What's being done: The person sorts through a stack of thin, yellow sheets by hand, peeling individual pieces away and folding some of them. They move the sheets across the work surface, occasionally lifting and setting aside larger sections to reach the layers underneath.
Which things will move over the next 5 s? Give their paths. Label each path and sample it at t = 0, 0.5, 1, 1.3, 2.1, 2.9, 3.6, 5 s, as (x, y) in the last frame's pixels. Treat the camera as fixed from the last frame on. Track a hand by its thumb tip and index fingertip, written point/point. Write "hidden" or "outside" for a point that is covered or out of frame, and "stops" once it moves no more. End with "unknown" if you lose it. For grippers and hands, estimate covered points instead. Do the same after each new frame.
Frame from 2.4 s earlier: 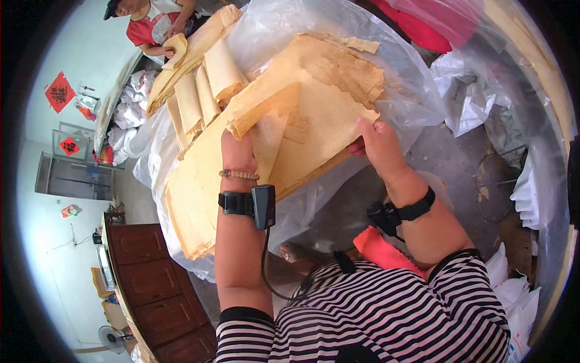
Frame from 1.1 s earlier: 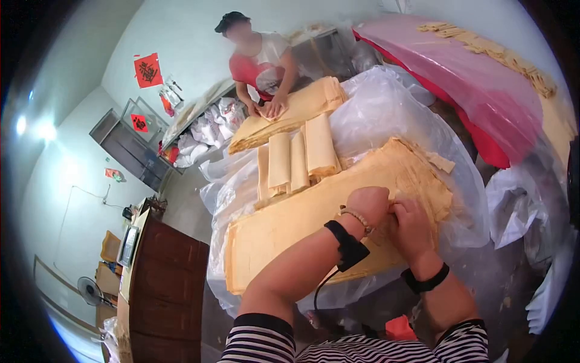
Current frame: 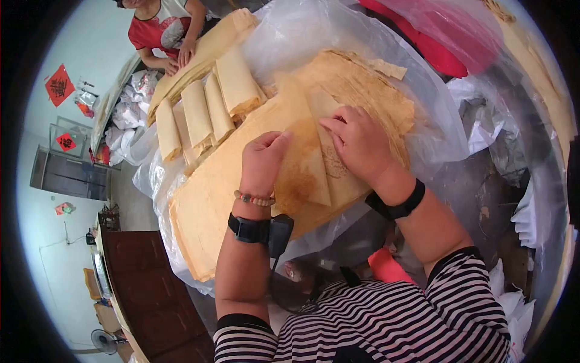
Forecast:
thin yellow sheet with ragged brown edge: (285, 163) (274, 167) (254, 179) (255, 183) (253, 180) (255, 181) (260, 182) (232, 204)
left hand: (288, 134)/(290, 142) (258, 157)/(265, 160) (240, 178)/(249, 182) (241, 181)/(250, 181) (243, 180)/(251, 181) (243, 178)/(252, 181) (244, 178)/(253, 183) (196, 231)/(198, 226)
right hand: (336, 130)/(329, 123) (334, 130)/(327, 124) (331, 132)/(324, 124) (314, 155)/(309, 144) (307, 149)/(309, 145) (310, 149)/(312, 145) (314, 160)/(317, 155) (346, 116)/(342, 113)

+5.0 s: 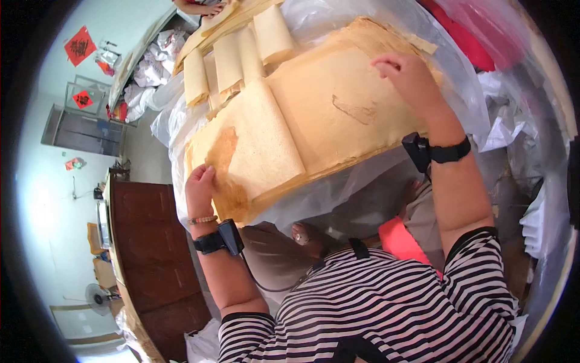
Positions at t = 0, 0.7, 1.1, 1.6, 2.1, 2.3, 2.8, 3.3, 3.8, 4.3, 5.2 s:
thin yellow sheet with ragged brown edge: (254, 145) (237, 141) (177, 150) (144, 180) (139, 191) (140, 191) (138, 199) (139, 210) (128, 198) (117, 191) (276, 127)
left hand: (212, 168)/(214, 164) (245, 173)/(225, 152) (161, 160)/(170, 154) (106, 195)/(108, 191) (109, 201)/(110, 196) (110, 206)/(112, 200) (111, 212)/(114, 206) (111, 217)/(114, 211) (94, 212)/(98, 206) (88, 212)/(90, 208) (293, 195)/(289, 175)
right hand: (381, 67)/(376, 66) (260, 148)/(273, 150) (258, 137)/(257, 121) (269, 137)/(264, 117) (190, 213)/(198, 191) (188, 195)/(198, 189) (173, 194)/(176, 190) (194, 197)/(193, 193) (144, 151)/(150, 148) (106, 121)/(106, 125) (348, 97)/(348, 75)

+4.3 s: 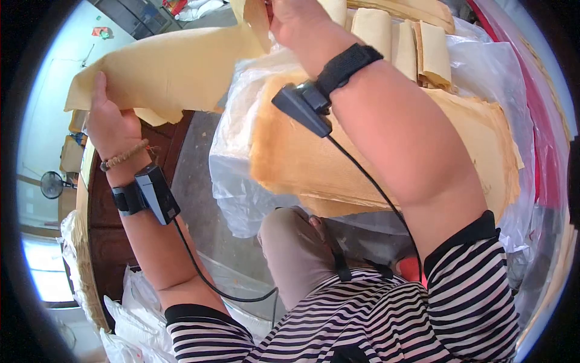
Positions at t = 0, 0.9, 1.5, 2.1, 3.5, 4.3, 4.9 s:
thin yellow sheet with ragged brown edge: (177, 71) (419, 145) (432, 164) (437, 164) (439, 161) (469, 175) (476, 175)
left hand: (100, 77)/(106, 74) (436, 231)/(450, 215) (305, 129)/(304, 116) (303, 107)/(306, 81) (349, 112)/(344, 100) (419, 221)/(437, 185) (446, 220)/(458, 204)
right hand: outside (488, 174)/(492, 156) (497, 177)/(502, 155) (504, 186)/(499, 181) (496, 207)/(488, 201) (496, 209)/(488, 201) (510, 210)/(505, 200)

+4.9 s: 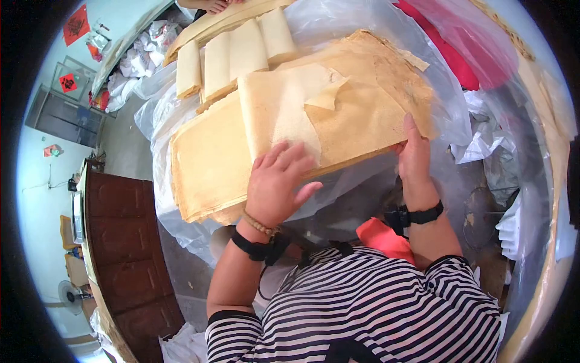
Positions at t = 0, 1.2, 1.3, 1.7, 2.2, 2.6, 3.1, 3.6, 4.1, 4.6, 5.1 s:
thin yellow sheet with ragged brown edge: (322, 113) (299, 115) (296, 115) (290, 111) (276, 143) (276, 143) (279, 143) (282, 144) (280, 147) (284, 145) (272, 145)
left hand: (307, 174)/(309, 154) (253, 132)/(242, 118) (247, 132)/(232, 119) (254, 124)/(247, 126) (260, 183)/(267, 179) (232, 191)/(216, 158) (220, 168)/(223, 162) (223, 175)/(225, 170) (222, 177)/(223, 170) (217, 159)/(222, 160) (220, 156)/(220, 168)
right hand: (408, 116)/(401, 111) (287, 169)/(269, 156) (288, 172)/(267, 158) (297, 183)/(276, 151) (326, 176)/(308, 165) (313, 134)/(311, 126) (306, 120)/(299, 83) (320, 129)/(304, 99) (320, 131)/(317, 119) (302, 120)/(316, 118) (273, 128)/(274, 97)

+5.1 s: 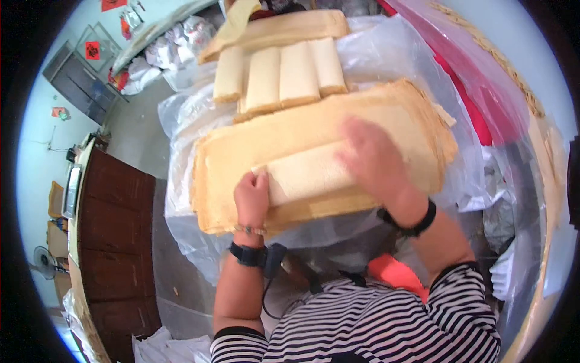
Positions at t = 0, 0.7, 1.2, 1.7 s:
thin yellow sheet with ragged brown edge: (306, 172) (298, 72) (299, 77) (299, 77)
left hand: (264, 173)/(260, 185) (272, 115)/(266, 121) (265, 154)/(263, 140) (217, 241)/(214, 231)
right hand: (336, 159)/(343, 131) (388, 172)/(393, 144) (402, 194)/(405, 173) (278, 230)/(270, 211)

